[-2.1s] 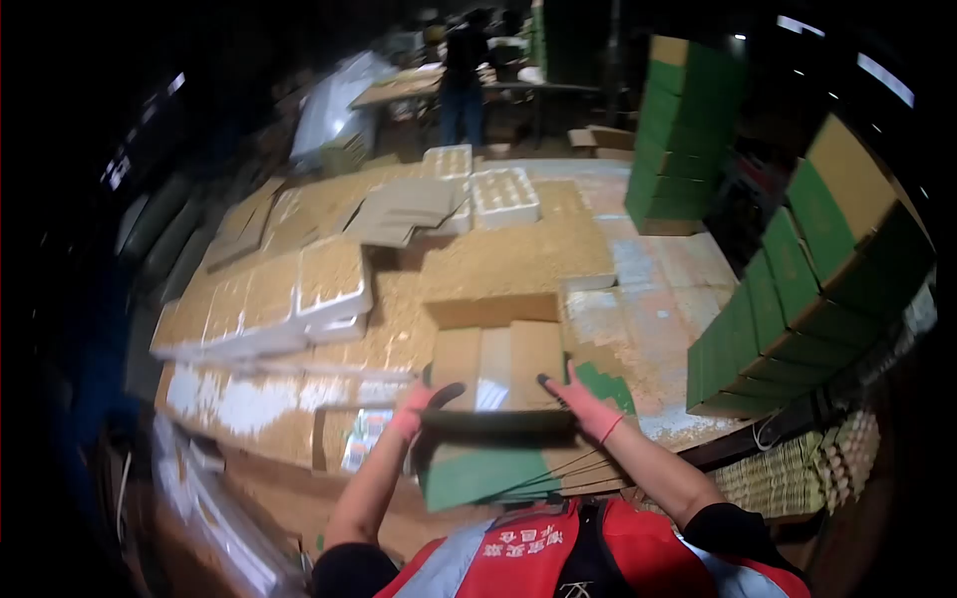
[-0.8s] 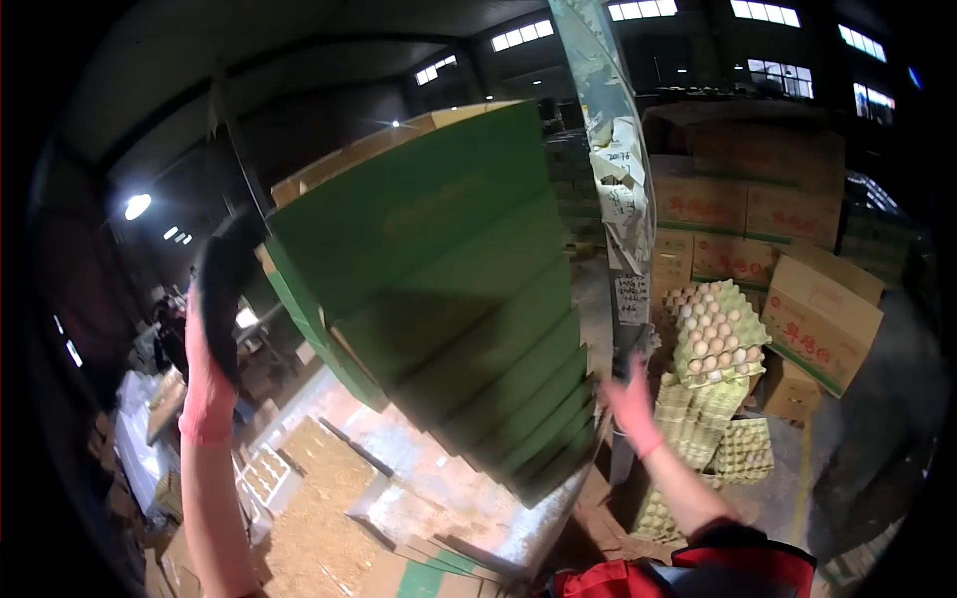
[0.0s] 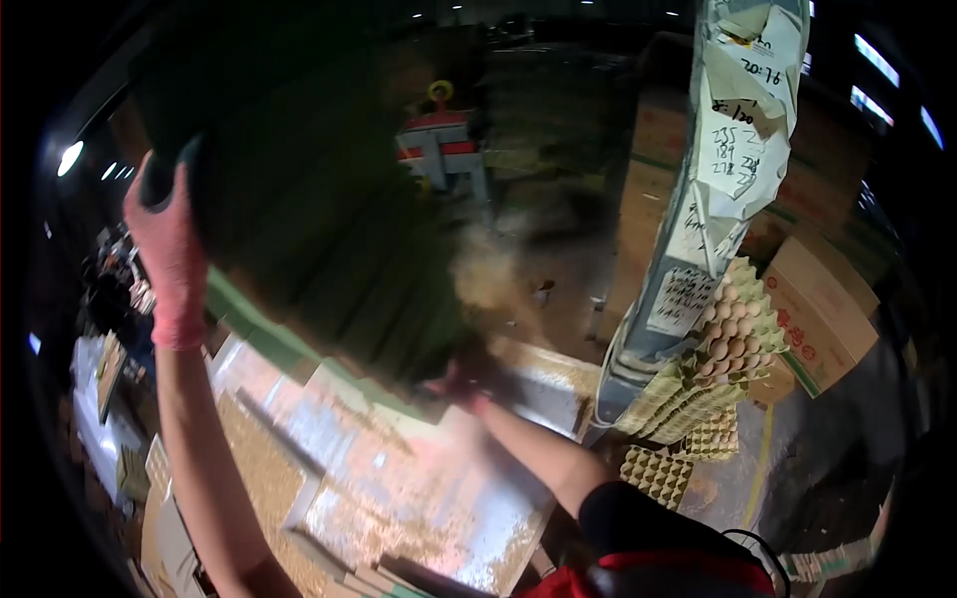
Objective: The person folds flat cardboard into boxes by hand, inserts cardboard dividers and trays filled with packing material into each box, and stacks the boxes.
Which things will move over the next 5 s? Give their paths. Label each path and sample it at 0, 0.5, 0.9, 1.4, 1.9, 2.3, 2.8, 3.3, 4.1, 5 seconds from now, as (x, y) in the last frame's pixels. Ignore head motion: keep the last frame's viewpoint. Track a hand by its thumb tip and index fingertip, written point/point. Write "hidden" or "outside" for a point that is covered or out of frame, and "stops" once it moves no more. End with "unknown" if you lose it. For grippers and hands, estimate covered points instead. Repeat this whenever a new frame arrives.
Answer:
green and brown cardboard box: (269, 97) (180, 144) stops
foam tray filled with husks: hidden hidden (280, 579) (280, 579) (280, 579) (280, 579) (280, 579) (280, 579) (316, 580) outside
left hand: (177, 162)/(159, 153) (198, 357)/(156, 310) outside unknown
right hand: (419, 386)/(447, 341) (372, 537)/(364, 497) outside/(413, 597) outside outside outside outside outside (318, 583)/(325, 556) (215, 596)/(222, 589)

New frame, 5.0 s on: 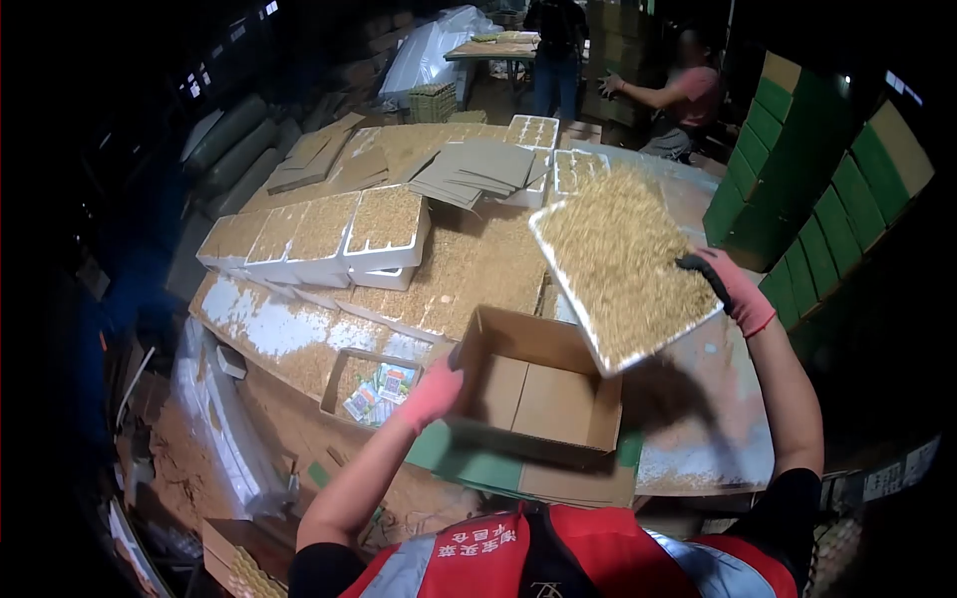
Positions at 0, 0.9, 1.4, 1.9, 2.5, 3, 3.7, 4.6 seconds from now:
green and brown cardboard box: (535, 389) (502, 345) (501, 331) (510, 347) (506, 357) (498, 353) (517, 362) (746, 437)
foam tray filled with husks: (628, 269) (521, 358) (522, 365) (522, 365) hidden hidden hidden hidden
grey cardboard divider sheet: hidden (438, 152) (451, 130) (506, 201) (476, 355) (453, 351) (539, 360) (766, 438)
grey cardboard divider sheet: hidden hidden hidden (549, 237) (589, 272) stops
small colourful leaflet: hidden hidden hidden hidden hidden (358, 387) (505, 383) hidden
left hand: (469, 363)/(472, 350) (439, 311)/(446, 313) (473, 168)/(487, 156) (462, 212)/(487, 201) (407, 346)/(417, 328) (351, 386)/(347, 381) (478, 366)/(473, 352) (721, 430)/(701, 415)
right hand: (682, 260)/(671, 262) (496, 389)/(497, 358) (512, 366)/(517, 342) (565, 392)/(565, 367) (525, 378)/(521, 355) (515, 376)/(516, 355) (584, 369)/(577, 359) (701, 500)/(718, 483)

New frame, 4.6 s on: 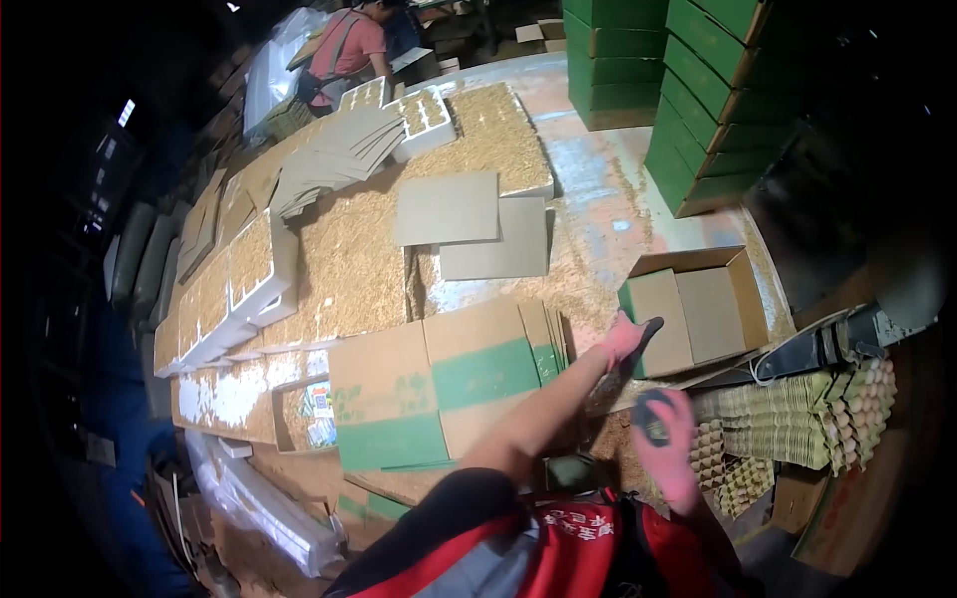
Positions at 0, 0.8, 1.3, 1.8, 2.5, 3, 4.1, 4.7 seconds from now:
green and brown cardboard box: (434, 386) (361, 372) (355, 420) (407, 398) (406, 403) (347, 388) (353, 424) (383, 404)
foam tray filled with husks: (366, 284) (366, 284) (366, 284) (366, 284) (366, 284) hidden (358, 273) (388, 405)
left hand: (656, 317)/(630, 304) (292, 405)/(256, 376) (341, 464)/(337, 443) (356, 445)/(330, 399) (395, 456)/(364, 382) (289, 422)/(299, 404) (293, 456)/(285, 435) (301, 365)/(317, 357)
right hand: (636, 423)/(646, 400) (507, 378)/(498, 343) (350, 380)/(329, 320) (406, 381)/(413, 362) (436, 327)/(463, 293) (332, 477)/(310, 451) (376, 275)/(398, 252) (421, 378)/(403, 347)

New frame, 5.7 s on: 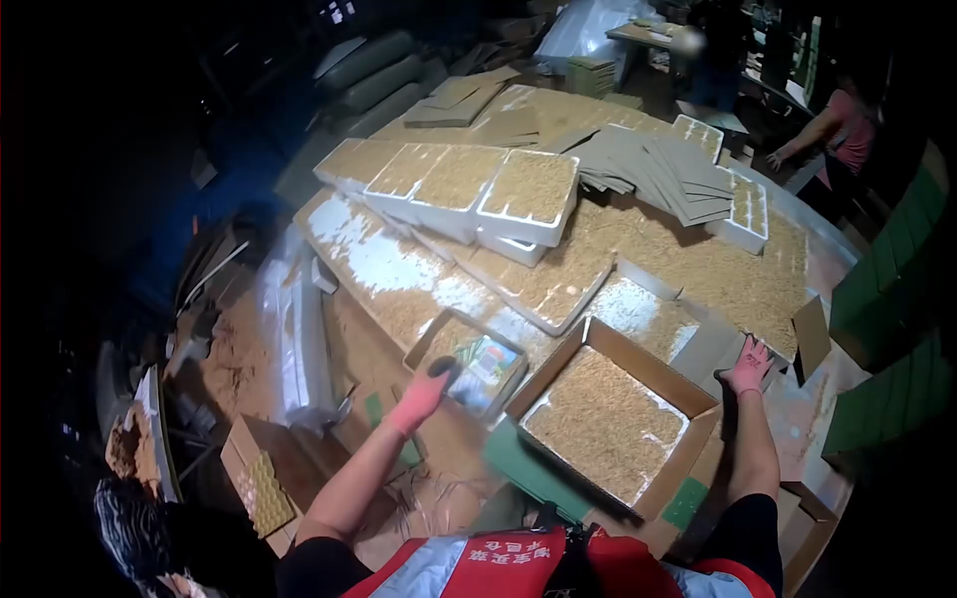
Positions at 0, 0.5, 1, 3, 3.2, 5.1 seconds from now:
green and brown cardboard box: (610, 423) (616, 430) (619, 415) (800, 534) stops
green and brown cardboard box: (546, 478) (546, 478) (546, 478) (546, 478) (673, 515) (635, 536)
grey cardboard divider sheet: (715, 356) (624, 400) (611, 415) (806, 544) stops
small colourful leaflet: hidden (477, 363) (458, 295) hidden hidden (790, 534)
left hand: (456, 373)/(456, 364) (478, 354)/(461, 340) (455, 320)/(462, 299) (752, 481)/(756, 463) (642, 452)/(648, 419) (626, 513)/(686, 503)
right hand: (717, 380)/(751, 339) (602, 469)/(591, 452) (591, 476)/(599, 436) (782, 583)/(799, 575) (651, 518)/(692, 509) (658, 483)/(673, 476)

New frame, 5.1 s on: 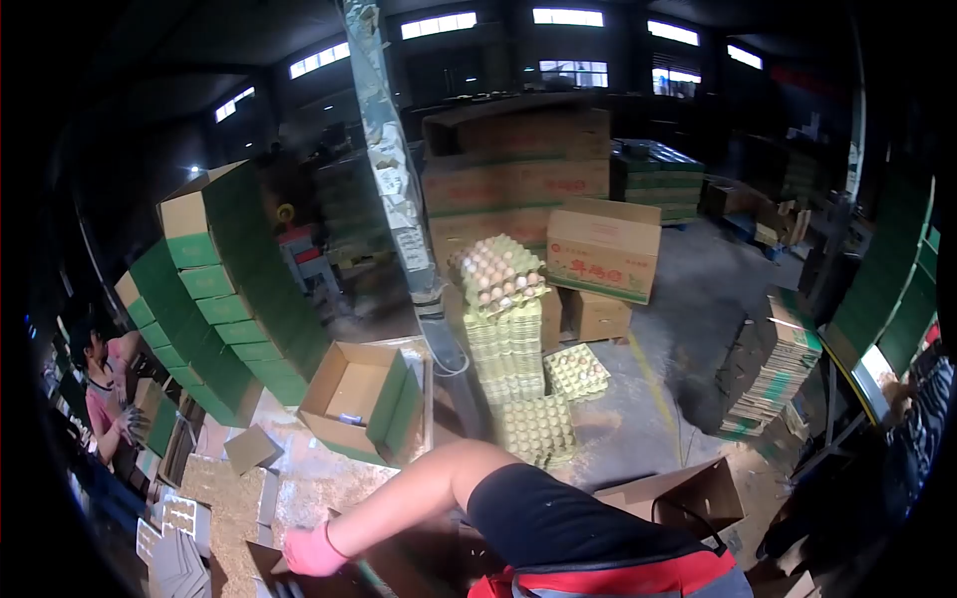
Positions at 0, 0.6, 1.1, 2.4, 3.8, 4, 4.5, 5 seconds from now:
green and brown cardboard box: (351, 576) (377, 559) outside outside outside outside outside outside
grey cardboard divider sheet: hidden hidden hidden hidden hidden (178, 589) outside outside
left hand: (320, 597)/(281, 571) outside/(307, 584) outside outside outside outside outside outside
right hand: (328, 574)/(321, 565) (311, 551)/(293, 522) (323, 586)/(294, 568) unknown

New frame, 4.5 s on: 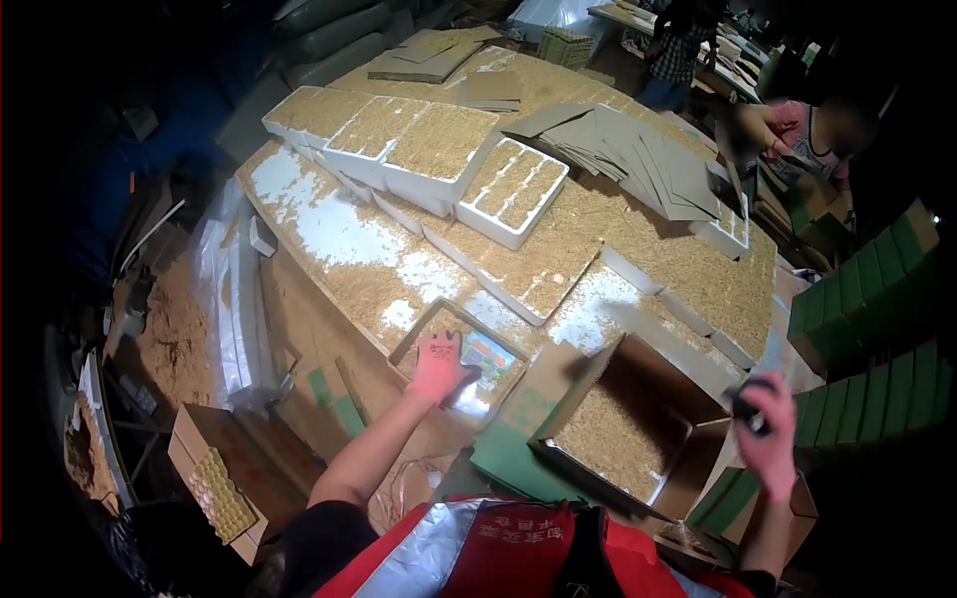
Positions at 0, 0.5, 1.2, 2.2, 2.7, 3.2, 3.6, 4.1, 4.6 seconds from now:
green and brown cardboard box: (636, 429) (647, 441) (626, 433) (809, 519) (800, 531) stops
green and brown cardboard box: (523, 448) (523, 448) (523, 448) (523, 448) (523, 448) (605, 455) (643, 477) (677, 500) (628, 510)
grey cardboard divider sheet: (680, 351) (666, 470) (632, 443) (825, 520) (803, 535) stops
small colourful leaflet: (456, 356) (412, 335) (608, 441) hidden hidden (793, 547) (793, 547) hidden hidden
left hand: (472, 365)/(454, 339) (443, 346)/(435, 330) (579, 413)/(577, 378) (806, 500)/(798, 508) (749, 503)/(753, 475) (533, 377)/(525, 365) (529, 402)/(521, 366) (654, 499)/(703, 473) (551, 548)/(558, 529)
right hand: (737, 415)/(736, 389) (667, 511)/(662, 480) (675, 468)/(678, 450) (775, 578)/(767, 581) (802, 571)/(821, 559) (660, 491)/(682, 494) (699, 534)/(713, 517) (730, 503)/(757, 463) (732, 432)/(733, 418)

